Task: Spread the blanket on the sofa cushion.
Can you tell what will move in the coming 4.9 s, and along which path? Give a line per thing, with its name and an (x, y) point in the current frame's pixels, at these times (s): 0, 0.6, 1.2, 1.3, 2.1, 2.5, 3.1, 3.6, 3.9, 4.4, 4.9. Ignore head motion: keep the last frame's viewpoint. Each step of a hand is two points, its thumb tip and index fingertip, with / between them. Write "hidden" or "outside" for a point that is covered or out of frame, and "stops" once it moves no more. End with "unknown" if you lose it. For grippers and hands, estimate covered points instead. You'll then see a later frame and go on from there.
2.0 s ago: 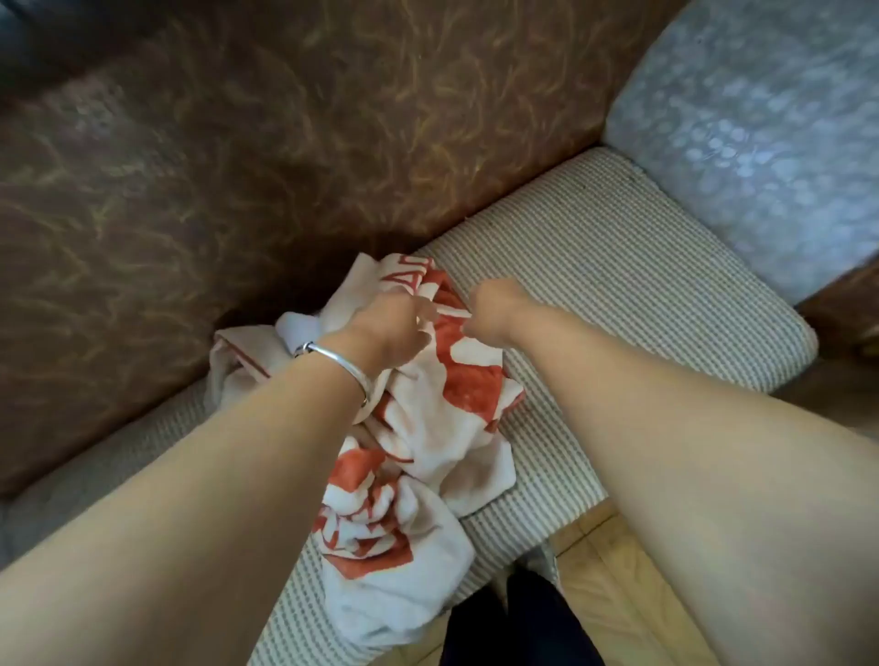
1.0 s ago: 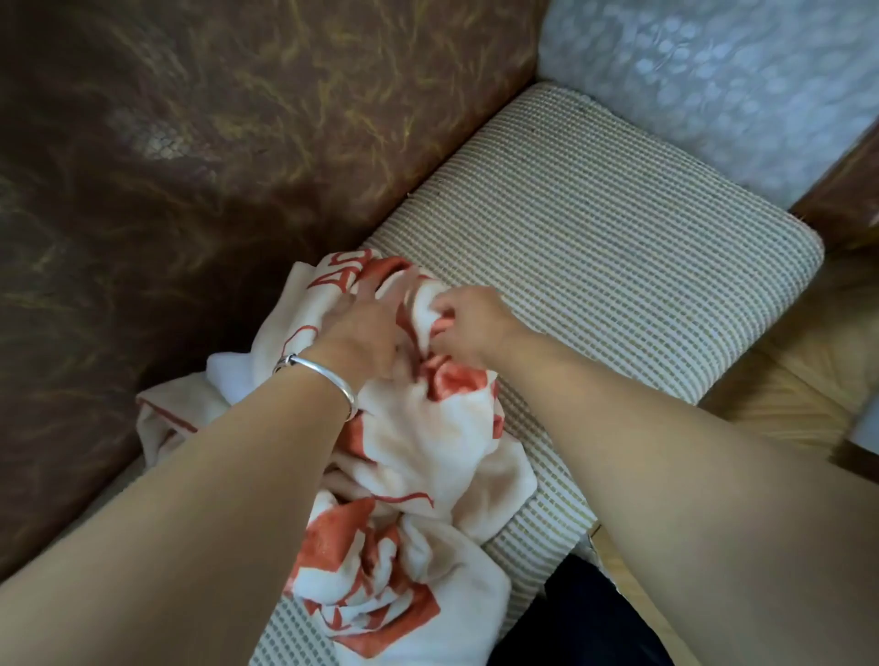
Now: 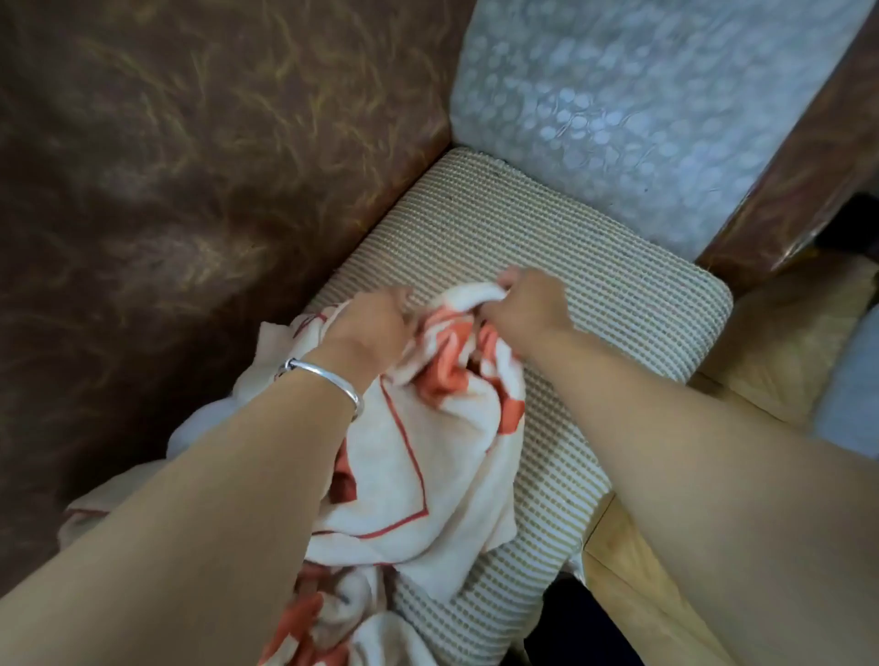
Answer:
white blanket with red print: (385, 481) (390, 478) (382, 445) (380, 448) (361, 458) (399, 431) (398, 454) (397, 435) (394, 425) (417, 400) (441, 379)
left hand: (421, 308)/(412, 282) (426, 364)/(453, 352) (387, 263)/(408, 249) (397, 282)/(419, 266) (431, 385)/(441, 346) (402, 329)/(400, 316) (381, 372)/(380, 363) (350, 388)/(349, 389) (363, 329)/(343, 320) (413, 314)/(399, 276) (459, 260)/(461, 251)
right hand: (489, 303)/(485, 299) (468, 418)/(473, 422) (434, 312)/(445, 345) (461, 299)/(453, 328) (446, 316)/(438, 316) (459, 244)/(463, 260) (484, 267)/(469, 279) (440, 316)/(413, 285) (491, 347)/(546, 296) (471, 272)/(454, 248) (518, 257)/(509, 259)

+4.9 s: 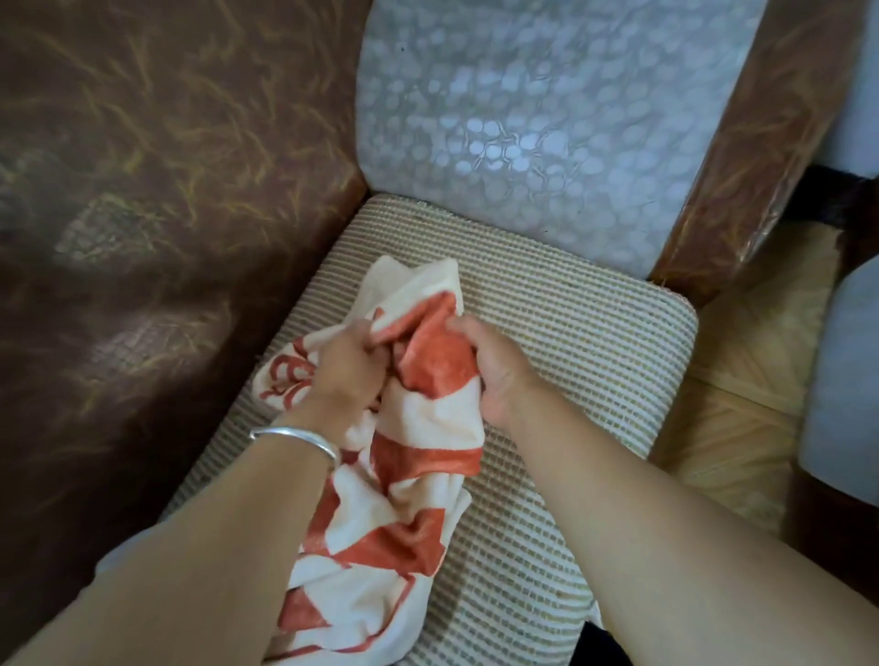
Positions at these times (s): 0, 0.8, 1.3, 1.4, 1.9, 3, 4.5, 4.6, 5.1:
white blanket with red print: (364, 508) (391, 435) (396, 428) (405, 420) (398, 392) (453, 356) (472, 356) (467, 375) (456, 415)
left hand: (377, 339)/(380, 325) (437, 281)/(405, 228) (358, 317)/(352, 295) (361, 319)/(353, 290) (511, 445)/(500, 456) (583, 322)/(571, 311) (520, 295)/(521, 261) (536, 344)/(528, 338) (607, 565)/(591, 532)
right hand: (441, 328)/(430, 332) (491, 317)/(527, 276) (612, 322)/(618, 311) (637, 292)/(661, 272) (634, 345)/(631, 340) (646, 336)/(666, 352) (558, 333)/(575, 316) (540, 363)/(552, 337) (631, 453)/(615, 424)

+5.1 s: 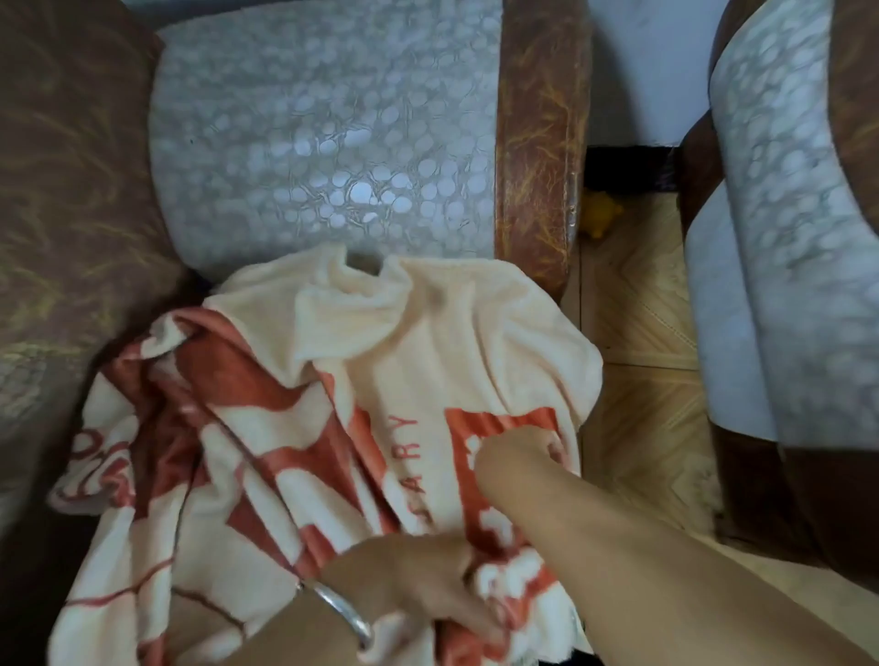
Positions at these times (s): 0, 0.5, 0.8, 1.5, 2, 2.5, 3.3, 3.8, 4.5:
white blanket with red print: (316, 508) (379, 513) (385, 473) (388, 430) (381, 432) (333, 549) outside outside outside
left hand: (498, 632)/(491, 589) (417, 376)/(425, 341) (417, 349)/(413, 332) (426, 302)/(398, 308) (415, 311)/(400, 243) (375, 445)/(373, 377) outside outside outside
right hand: (516, 480)/(503, 450) (515, 413)/(527, 396) (536, 383)/(524, 376) (537, 337)/(533, 301) (516, 292)/(510, 265) (450, 405)/(445, 377) outside outside outside

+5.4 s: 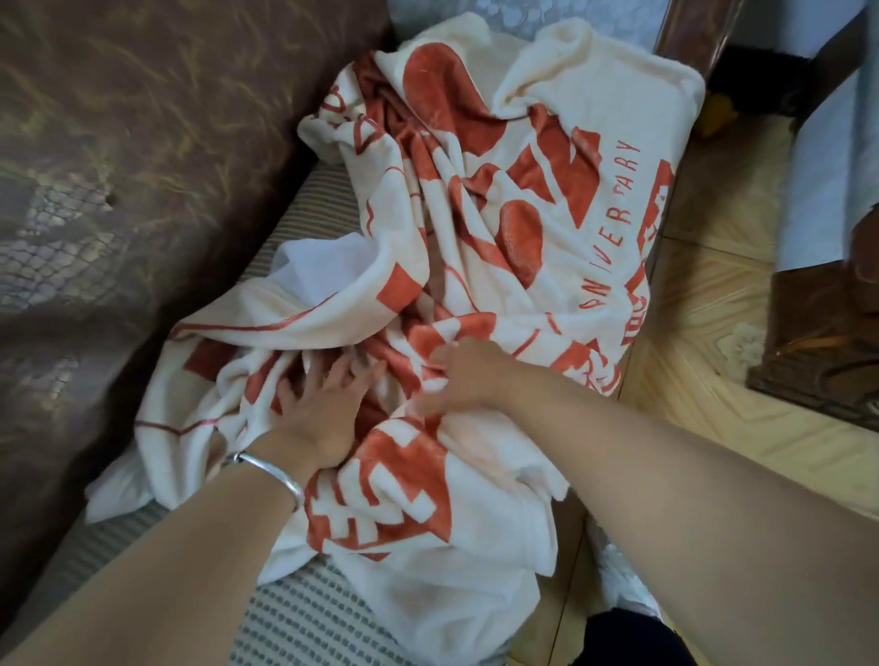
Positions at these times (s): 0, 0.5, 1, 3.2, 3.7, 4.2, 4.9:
white blanket with red print: (405, 330) (393, 338) (392, 348) (355, 469) (364, 476) (369, 491) (371, 515)
left hand: (364, 413)/(380, 352) (229, 401)/(212, 377) (417, 533)/(390, 434) outside (268, 618)/(279, 606) (281, 631)/(288, 642) outside
right hand: (414, 404)/(435, 361) (340, 450)/(358, 453) (416, 487)/(422, 472) outside outside/(368, 649) outside/(388, 655) outside

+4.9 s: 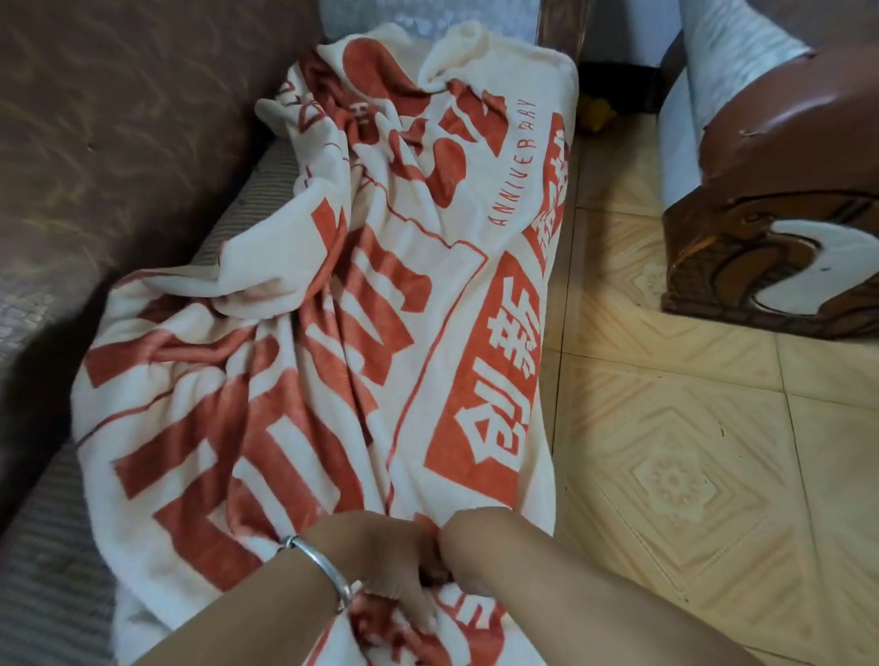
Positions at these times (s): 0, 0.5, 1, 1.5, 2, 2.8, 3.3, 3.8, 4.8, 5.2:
white blanket with red print: (357, 357) (352, 364) (354, 373) (351, 380) (326, 376) (303, 375) (292, 372) (279, 392) (264, 484) (258, 491)
left hand: (434, 620)/(445, 583) (480, 626)/(487, 624) (348, 486)/(379, 464) (342, 441)/(367, 428) unknown
right hand: (451, 542)/(454, 523) (466, 479)/(458, 474) (437, 448)/(451, 431) (425, 436)/(420, 414) (339, 443)/(350, 419) (367, 406)/(353, 364) (339, 436)/(344, 408) (323, 561)/(349, 538) outside outside

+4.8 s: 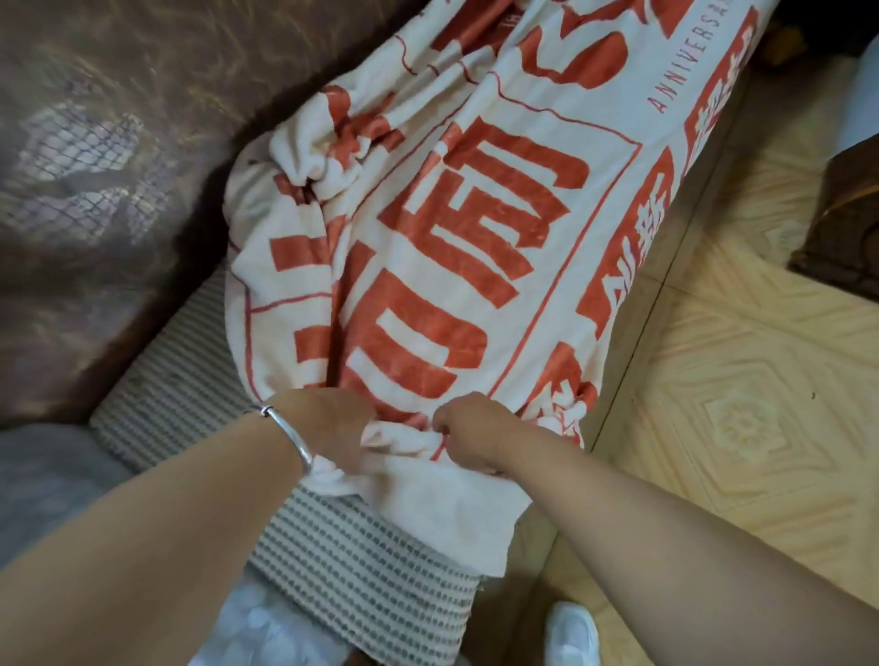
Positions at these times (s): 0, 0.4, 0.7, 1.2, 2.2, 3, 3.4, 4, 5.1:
white blanket with red print: (446, 233) (442, 236) (436, 242) (454, 245) (447, 282) (427, 288) (434, 275) (449, 214) (429, 190)
left hand: (372, 459)/(363, 453) (386, 434)/(395, 428) (449, 476)/(445, 453) (452, 482)/(454, 484) (386, 507)/(411, 524) (325, 610)/(333, 594) (362, 525)/(386, 522) (433, 341)/(441, 287) (276, 285)/(201, 268)
right hand: (451, 432)/(438, 431) (450, 439)/(438, 418) (523, 425)/(508, 423) (487, 485)/(469, 453) outside/(411, 648) (421, 580)/(417, 584) (437, 498)/(419, 483) (516, 293)/(489, 282) (336, 231)/(305, 225)

